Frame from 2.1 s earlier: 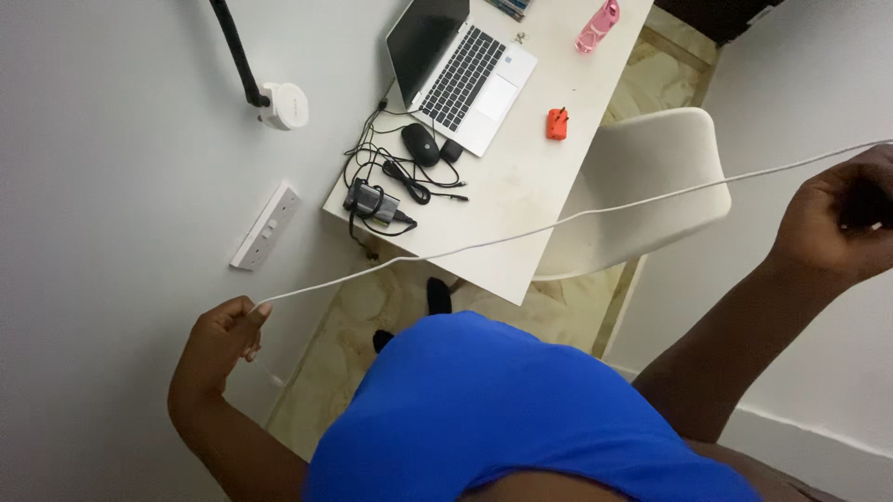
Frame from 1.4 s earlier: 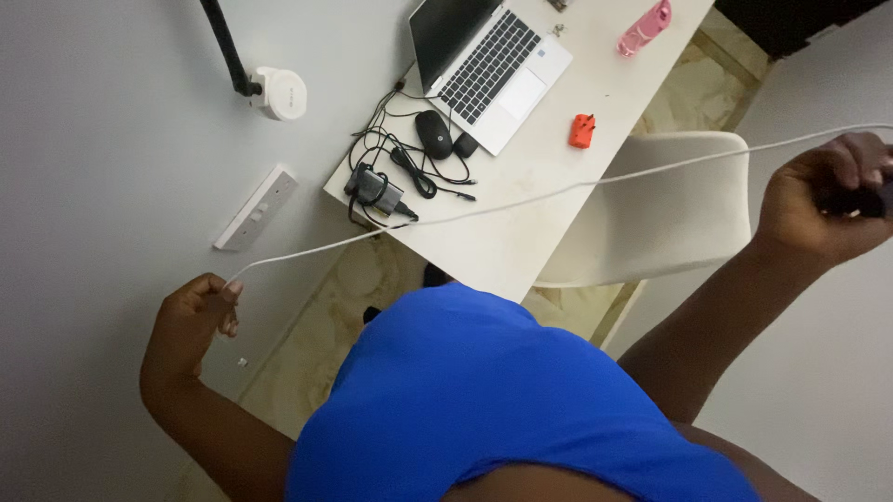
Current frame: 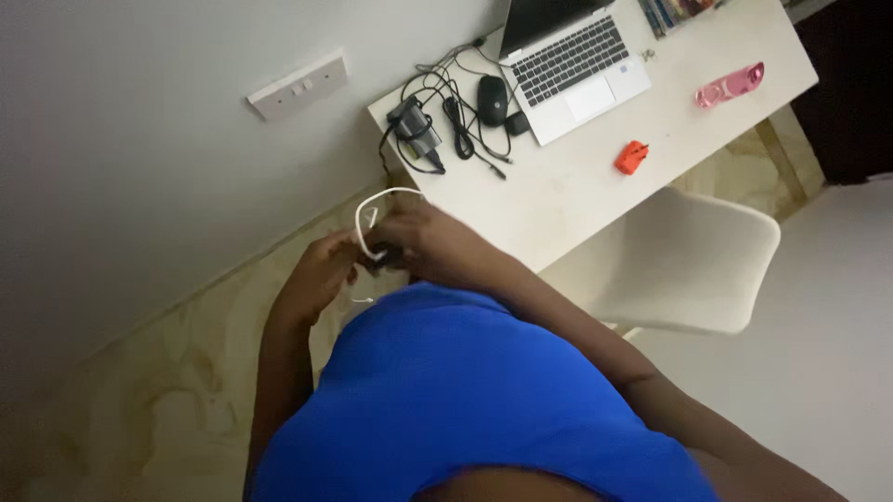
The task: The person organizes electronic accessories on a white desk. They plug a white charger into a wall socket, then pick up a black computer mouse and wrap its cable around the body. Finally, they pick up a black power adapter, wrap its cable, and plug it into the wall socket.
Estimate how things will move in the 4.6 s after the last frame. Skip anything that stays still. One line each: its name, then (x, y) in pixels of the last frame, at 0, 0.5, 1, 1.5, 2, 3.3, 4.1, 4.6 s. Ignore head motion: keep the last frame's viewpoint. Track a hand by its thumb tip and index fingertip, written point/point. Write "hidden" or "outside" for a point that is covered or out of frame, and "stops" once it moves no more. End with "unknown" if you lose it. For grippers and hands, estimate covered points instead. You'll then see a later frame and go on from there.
black charger with white cable: (388, 251) (364, 261) (368, 283) (380, 248) (381, 213) (429, 207) (424, 211) (354, 170)
left hand: (363, 239)/(380, 239) (350, 285)/(344, 255) (366, 312)/(347, 269) (380, 274)/(362, 233) (355, 219)/(364, 192) (432, 213)/(415, 189) (419, 216)/(405, 199) (312, 237)/(317, 229)
right hand: (390, 263)/(366, 244) (367, 304)/(345, 303) (385, 303)/(381, 267) (380, 253)/(380, 222) (386, 212)/(382, 178) (442, 209)/(439, 174) (428, 221)/(430, 183) (355, 172)/(352, 184)

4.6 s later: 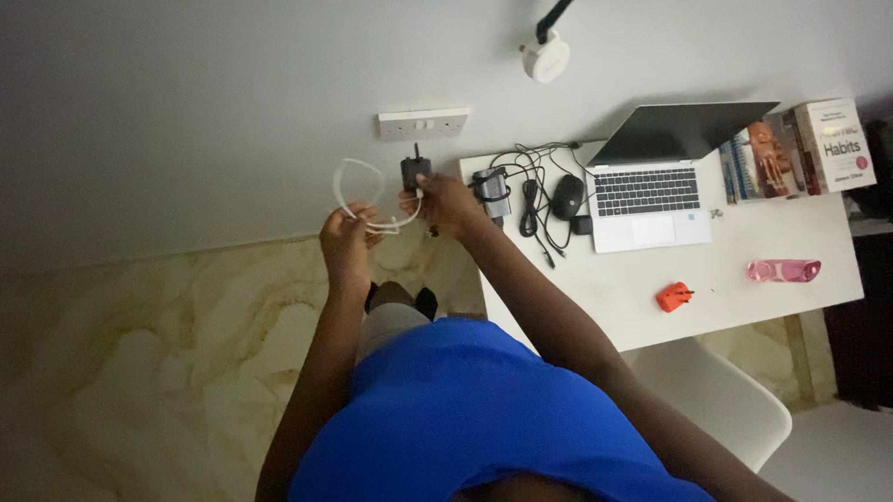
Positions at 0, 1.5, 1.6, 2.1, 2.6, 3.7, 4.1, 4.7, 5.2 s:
black charger with white cable: (416, 173) (395, 131) (398, 129) (398, 117) stops
black wired computer mouse: (567, 197) (567, 197) (567, 197) (567, 197) (567, 197) (613, 153) (884, 194) outside (638, 196)
left hand: (363, 212)/(368, 208) (388, 183)/(394, 179) (399, 174)/(403, 165) (409, 166)/(407, 161) (422, 237)/(420, 239) (431, 227)/(433, 231) (476, 191)/(475, 194) (636, 224)/(644, 214) (582, 161)/(587, 161)
right hand: (419, 174)/(409, 183) (457, 198)/(456, 205) (489, 226)/(484, 229) (551, 276)/(546, 271) (511, 196)/(516, 188) (618, 164)/(602, 161) (883, 251)/(876, 185) outside (633, 230)/(628, 184)

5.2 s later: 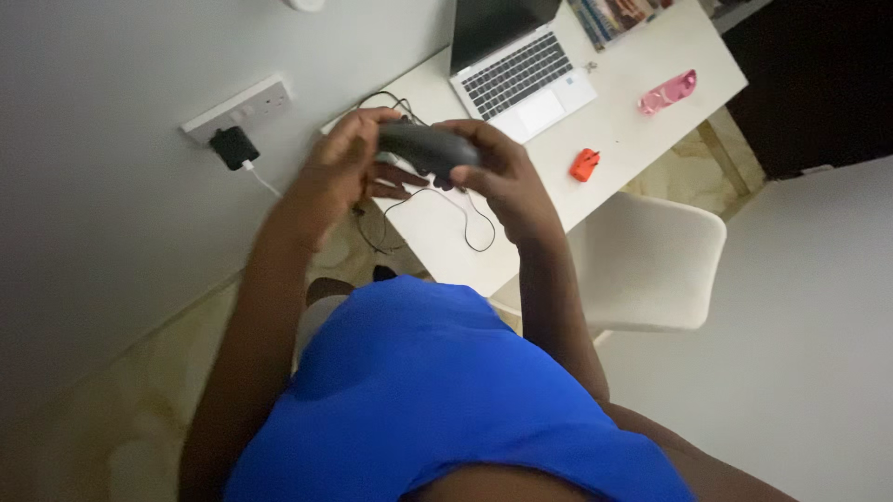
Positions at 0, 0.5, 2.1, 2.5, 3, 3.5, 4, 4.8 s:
black wired computer mouse: (427, 148) (355, 243) (163, 310) (563, 399) (586, 419) (625, 434) (603, 378) (572, 351)
left hand: (369, 131)/(392, 124) (334, 238)/(334, 220) (222, 264)/(191, 247) (522, 384)/(541, 358) (568, 436)/(583, 399) (613, 432)/(611, 401) (601, 376)/(606, 364) (545, 336)/(552, 312)
right hand: (459, 179)/(444, 129) (382, 269)/(359, 201) (536, 490)/(536, 476) (745, 472)/(743, 468) (790, 371)/(787, 374) (589, 366)/(629, 329) (581, 369)/(579, 361) (561, 416)/(558, 401)

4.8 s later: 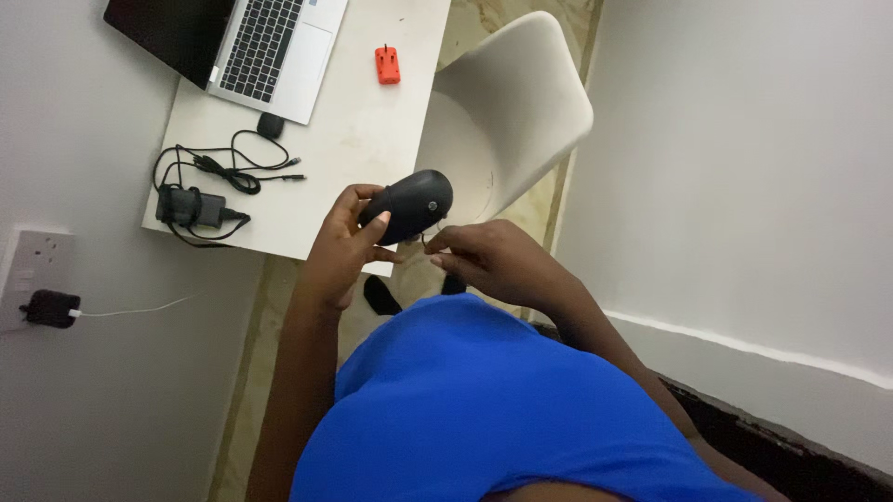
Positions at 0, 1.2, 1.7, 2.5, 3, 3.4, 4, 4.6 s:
black wired computer mouse: (407, 206) (407, 221) (425, 235) (378, 190) (298, 185) (294, 195) (365, 232) (402, 220)
left hand: (387, 214)/(386, 190) (419, 232)/(404, 201) (432, 255)/(423, 217) (372, 216)/(348, 190) (291, 190)/(272, 188) (308, 194)/(274, 189) (373, 242)/(355, 214) (393, 242)/(372, 202)
right hand: (438, 263)/(434, 253) (470, 273)/(471, 265) (450, 220)/(440, 199) (409, 207)/(404, 212) (396, 255)/(389, 248) (436, 264)/(430, 246) (443, 213)/(447, 205) (413, 198)/(417, 203)

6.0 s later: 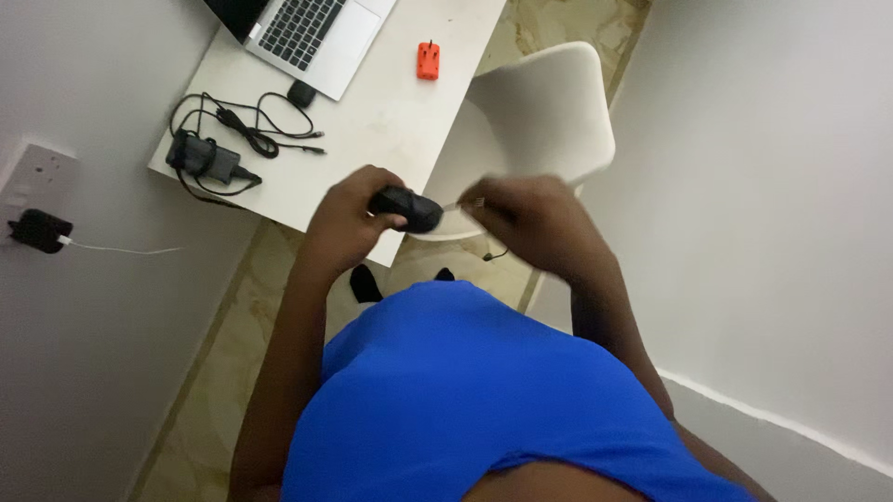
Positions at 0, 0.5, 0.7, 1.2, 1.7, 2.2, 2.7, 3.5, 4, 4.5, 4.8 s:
black wired computer mouse: (405, 209) (437, 234) (416, 193) (356, 153) (387, 183) (443, 237) (401, 175) (398, 183) (441, 201) (433, 196) (436, 192)
left hand: (405, 222)/(397, 189) (421, 248)/(428, 205) (400, 209)/(394, 170) (349, 159)/(335, 143) (390, 194)/(371, 173) (438, 254)/(444, 215) (392, 195)/(377, 160) (393, 203)/(389, 170) (417, 219)/(430, 204) (424, 211)/(438, 205) (422, 210)/(438, 203)
right hand: (471, 210)/(470, 203) (459, 177)/(455, 185) (429, 210)/(421, 212) (412, 243)/(403, 231) (450, 244)/(454, 239) (468, 185)/(470, 182) (433, 213)/(425, 219) (449, 211)/(445, 200) (463, 185)/(471, 139) (464, 194)/(462, 153) (470, 189)/(464, 171)

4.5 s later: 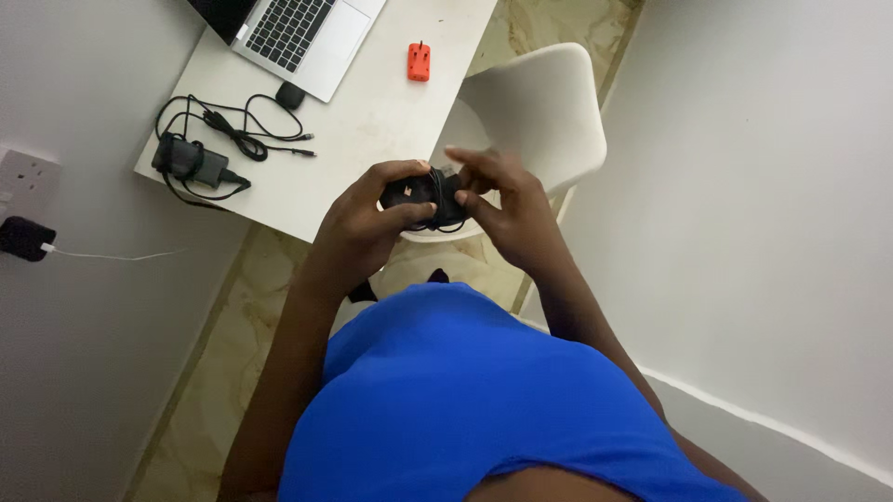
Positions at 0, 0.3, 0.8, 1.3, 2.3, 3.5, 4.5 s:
black wired computer mouse: (426, 199) (428, 196) (429, 197) (435, 199) (409, 201) (393, 217) (393, 161)
left hand: (416, 215)/(430, 209) (414, 214)/(430, 207) (417, 207)/(431, 201) (418, 213)/(432, 198) (402, 201)/(399, 180) (397, 206)/(377, 180) (384, 161)/(377, 158)
right hand: (457, 198)/(454, 156) (463, 192)/(456, 174) (457, 194)/(448, 178) (449, 186)/(463, 179) (428, 209)/(428, 173) (399, 244)/(393, 204) (413, 190)/(406, 150)

